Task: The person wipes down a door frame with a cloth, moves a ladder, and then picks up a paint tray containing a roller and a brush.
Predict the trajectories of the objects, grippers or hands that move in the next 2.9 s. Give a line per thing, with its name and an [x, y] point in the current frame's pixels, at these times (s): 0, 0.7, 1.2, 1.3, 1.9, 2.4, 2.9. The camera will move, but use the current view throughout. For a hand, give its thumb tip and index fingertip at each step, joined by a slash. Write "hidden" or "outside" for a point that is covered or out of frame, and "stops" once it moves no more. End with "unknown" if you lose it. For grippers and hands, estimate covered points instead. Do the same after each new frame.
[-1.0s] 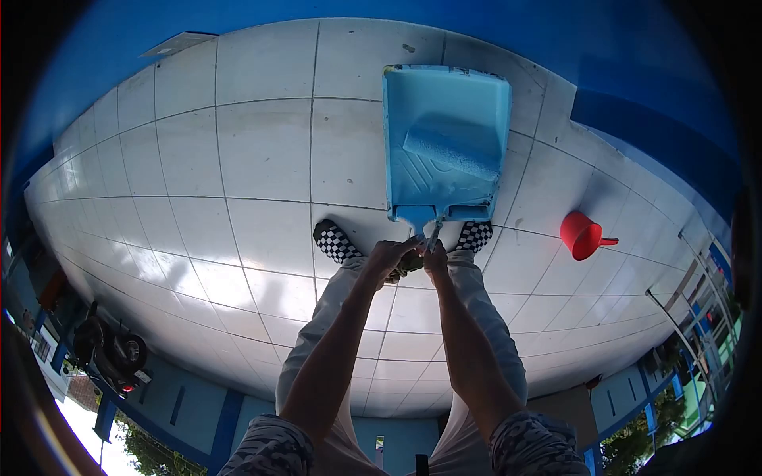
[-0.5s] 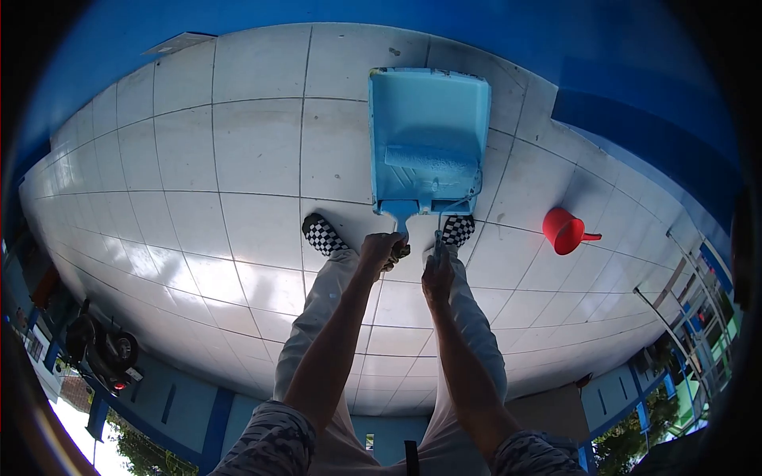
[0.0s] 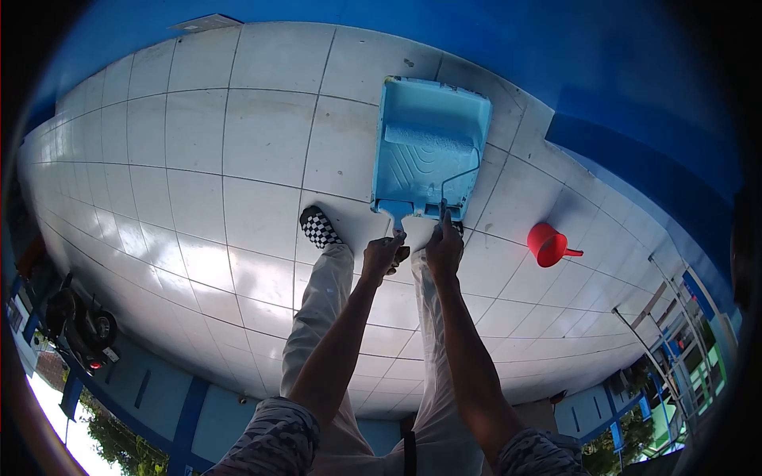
light blue paint roller: [431, 145] [431, 155] [429, 167] [426, 173] [424, 177] [427, 176] [432, 169]
right hand: [438, 227]/[448, 209] [445, 234]/[450, 213] [441, 245]/[446, 222] [441, 246]/[444, 229] [439, 248]/[441, 232] [440, 246]/[443, 227] [442, 245]/[447, 221]

